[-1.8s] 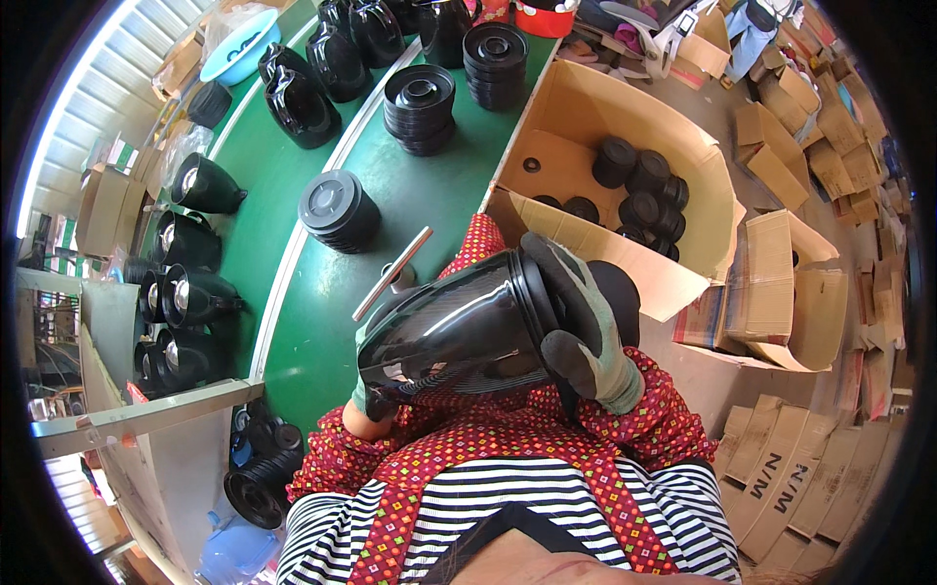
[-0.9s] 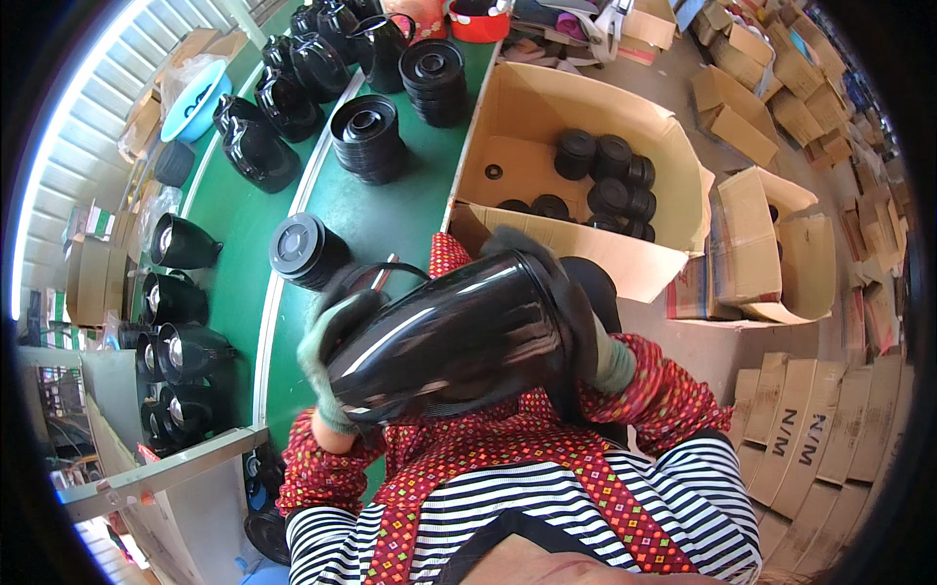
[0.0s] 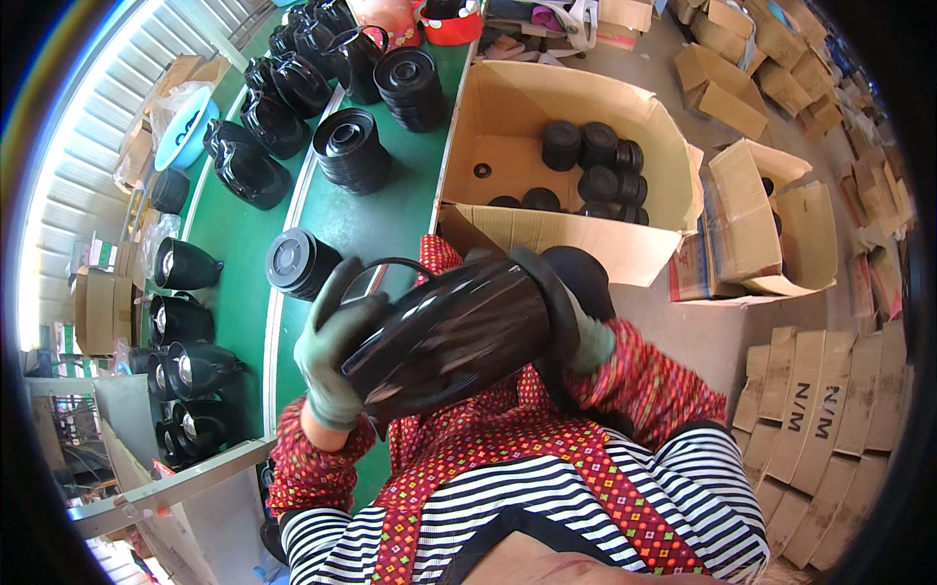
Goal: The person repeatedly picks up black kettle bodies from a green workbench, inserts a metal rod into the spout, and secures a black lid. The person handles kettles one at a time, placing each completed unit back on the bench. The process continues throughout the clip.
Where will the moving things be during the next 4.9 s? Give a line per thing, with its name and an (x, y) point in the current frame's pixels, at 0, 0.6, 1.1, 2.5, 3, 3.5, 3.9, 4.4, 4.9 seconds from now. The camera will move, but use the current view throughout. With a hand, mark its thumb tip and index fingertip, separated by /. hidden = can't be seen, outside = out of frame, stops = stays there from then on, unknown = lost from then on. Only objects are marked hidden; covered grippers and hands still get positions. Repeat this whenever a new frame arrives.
glossy black kettle: (447, 336) (433, 328) (430, 341) (501, 311) (505, 369) (484, 317) stops
metal T-handle wrench: (373, 282) (373, 282) (373, 282) (373, 282) (366, 303) (416, 249) (468, 249) (470, 264) (471, 276)
round black lid: (542, 303) (534, 298) (504, 313) (556, 248) (486, 323) (458, 283) stops
left hand: (417, 344)/(379, 297) (382, 325)/(365, 289) (436, 351)/(435, 300) (480, 415)/(466, 371) (361, 345)/(350, 307) (412, 334)/(407, 238) (451, 286)/(485, 286) (470, 336)/(500, 313) (498, 297)/(469, 223)
right hand: (516, 283)/(486, 253) (530, 261)/(489, 236) (501, 375)/(476, 273) (552, 225)/(541, 234) (480, 335)/(490, 315) (446, 262)/(423, 239) (490, 267)/(483, 259) (489, 302)/(471, 275) (487, 313)/(468, 265)

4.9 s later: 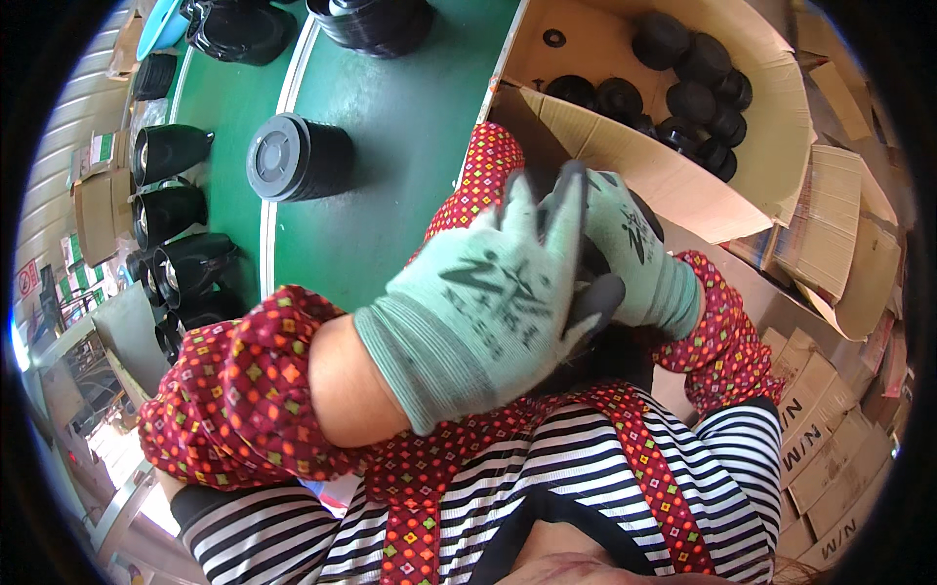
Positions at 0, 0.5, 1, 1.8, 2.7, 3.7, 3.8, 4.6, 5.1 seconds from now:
glossy black kettle: (548, 342) (548, 342) (544, 345) (178, 135) (215, 40) stops
glossy black kettle: (171, 152) (171, 152) (171, 152) (171, 152) (166, 135) (323, 312) (322, 319) (322, 295) (362, 324)
metal T-handle wrench: (549, 264) (542, 259) (437, 165) (362, 235) stops
round black lid: (275, 156) (275, 156) (275, 156) (275, 156) (275, 156) (275, 156) (275, 156) (300, 169) (391, 321)
left hand: (574, 296)/(567, 167) (521, 253)/(533, 207) (395, 183)/(397, 175) (181, 200)/(189, 188) (188, 122)/(165, 132) (309, 324)/(269, 255) (326, 340)/(278, 258) (330, 290)/(338, 251) (388, 295)/(420, 258)
right hand: (549, 289)/(543, 211) (578, 299)/(571, 189) (556, 349)/(572, 261) (417, 96)/(407, 65) (438, 181)/(428, 159) (394, 240)/(375, 242) (384, 267)/(364, 255) (310, 207)/(271, 134) (419, 387)/(386, 236)

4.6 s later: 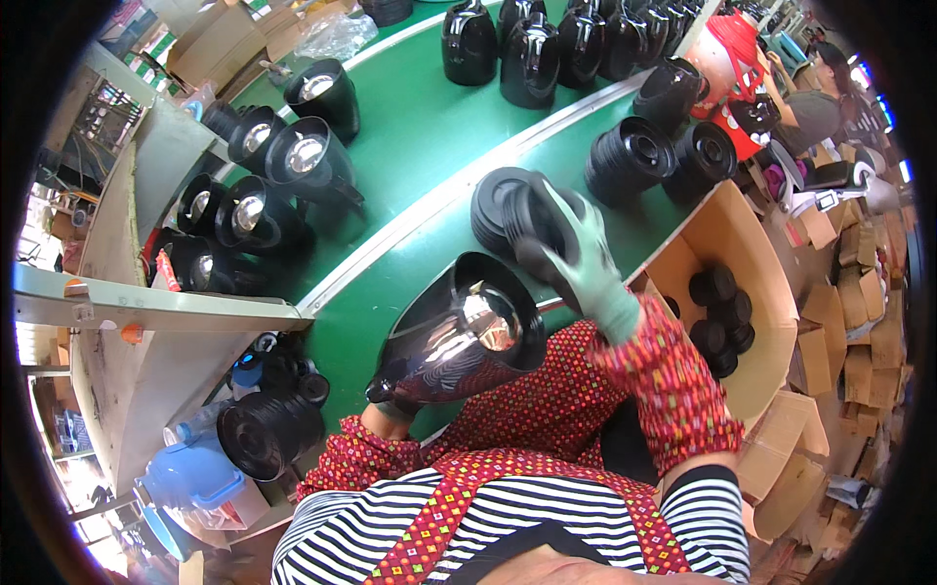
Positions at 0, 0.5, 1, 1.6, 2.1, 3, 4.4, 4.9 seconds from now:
glossy black kettle: (461, 331) (542, 379) (574, 390) (598, 412) (615, 400) (661, 420) (649, 455) (711, 405)
metal T-handle wrench: (548, 306) (548, 306) (548, 306) hidden hidden hidden (530, 299) (679, 383)
round black lid: (542, 227) (637, 383) (650, 410) (692, 455) (701, 430) (707, 445) (661, 414) (712, 389)
left hand: (455, 330)/(482, 304) (526, 366)/(553, 352) (528, 354)/(533, 300) (599, 325)/(598, 285) (606, 335)/(606, 294) (593, 327)/(608, 319) (507, 329)/(515, 287) (687, 416)/(723, 352)
right hand: (521, 258)/(539, 182) (612, 438)/(647, 330) (700, 401)/(673, 351) (689, 447)/(708, 366) (689, 410)/(691, 356) (716, 424)/(707, 372) (648, 424)/(646, 394) (658, 353)/(663, 330)

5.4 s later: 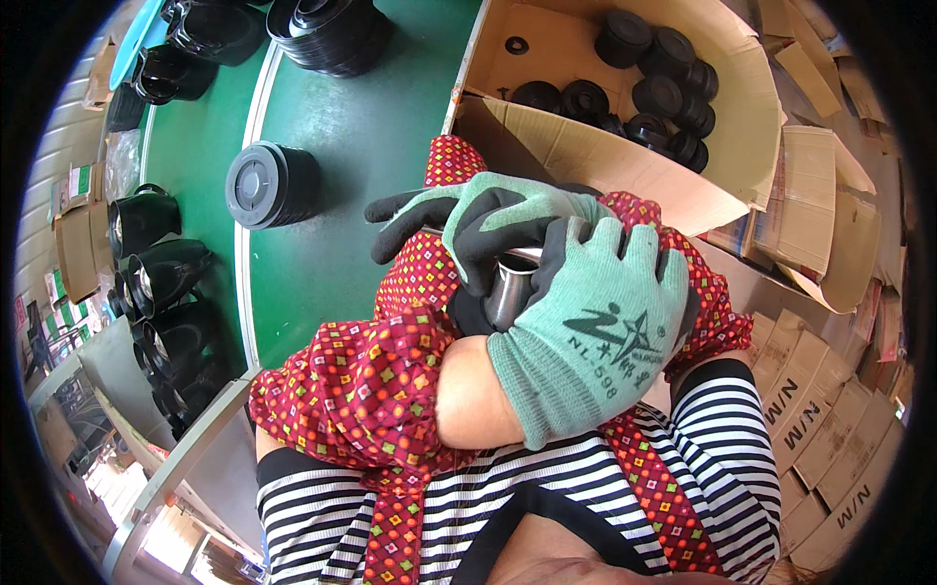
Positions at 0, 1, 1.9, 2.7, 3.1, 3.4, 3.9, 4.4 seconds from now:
glossy black kettle: hidden hidden (526, 355) (165, 115) (210, 66) stops
glossy black kettle: (168, 275) (168, 275) (168, 275) (168, 275) (168, 275) (154, 256) (180, 273) (295, 326)
metal T-handle wrench: (511, 281) hidden (393, 189) (370, 231) stops
round black lid: (476, 310) hidden (522, 299) hidden hidden hidden hidden hidden
left hand: (658, 331)/(653, 275) (526, 351)/(505, 221) (374, 234)/(360, 188) (171, 166)/(176, 158) (199, 78)/(191, 95) (186, 214)/(149, 229) (226, 303)/(201, 305) (292, 349)/(238, 306)
right hand: (507, 276)/(482, 231) (549, 312)/(540, 240) (541, 366)/(536, 282) (404, 135)/(397, 115) (408, 204)/(400, 173) (403, 204)/(399, 176) (262, 265)/(264, 188) (359, 328)/(301, 302)

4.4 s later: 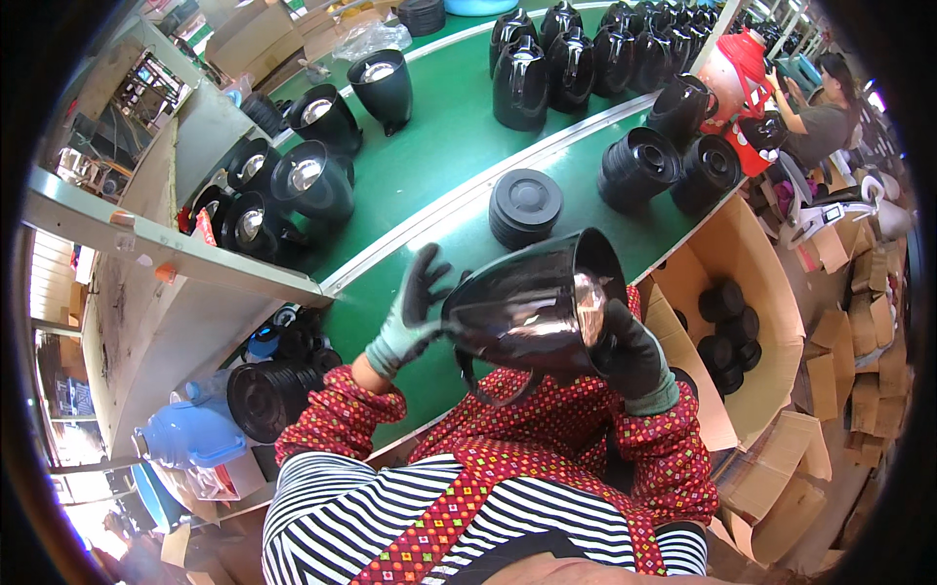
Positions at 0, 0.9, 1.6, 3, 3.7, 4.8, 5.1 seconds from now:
glossy black kettle: (530, 307) (469, 313) (596, 348) (633, 391) (649, 407) (648, 425) (648, 425)
metal T-handle wrench: (545, 298) (545, 298) (545, 298) (545, 298) hidden (605, 305) (685, 367)
round black lid: (526, 197) (537, 220) (674, 359) (674, 412) (676, 421) (667, 393) (667, 393)
left hand: (450, 317)/(430, 246) (482, 327)/(494, 283) (547, 353)/(556, 305) (594, 349)/(611, 326) (607, 381)/(662, 350) (555, 316)/(594, 283) (689, 393)/(708, 347)
right hand: (600, 342)/(583, 300) (522, 251)/(541, 189) (674, 362)/(661, 311) (681, 377)/(672, 343) (664, 381)/(660, 353) (677, 362)/(684, 315) (657, 336)/(659, 319)

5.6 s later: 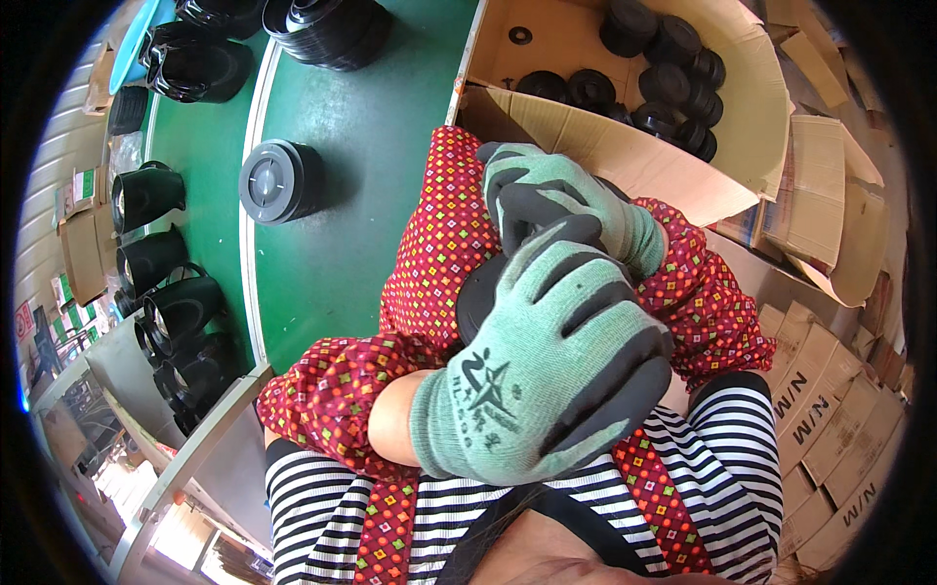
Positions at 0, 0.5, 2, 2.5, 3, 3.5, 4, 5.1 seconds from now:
glossy black kettle: (527, 364) (527, 364) (483, 193) (149, 147) (160, 114) stops
glossy black kettle: (148, 197) (148, 197) (148, 197) (148, 197) (138, 193) (149, 208) (273, 318) (363, 307)
metal T-handle wrench: (528, 267) (535, 277) (349, 258) (349, 258) (349, 258) (349, 258) hidden hidden
round black lid: (483, 300) (483, 300) (572, 84) hidden hidden hidden hidden hidden
round black lid: (269, 181) (269, 181) (269, 181) (269, 181) (269, 181) (269, 181) (269, 181) (267, 306)
left hand: (634, 400)/(654, 352) (472, 356)/(505, 293) (427, 345)/(360, 256) (154, 170)/(160, 170) (155, 136)/(124, 165) (169, 229)/(145, 231) (236, 359)/(198, 345) (341, 321)/(354, 279)
right hand: (508, 231)/(487, 200) (544, 294)/(545, 223) (570, 46)/(548, 60) (407, 194)/(393, 160) (409, 210)/(390, 181) (324, 215)/(297, 154) (252, 313)/(270, 266) (310, 355)/(239, 250)

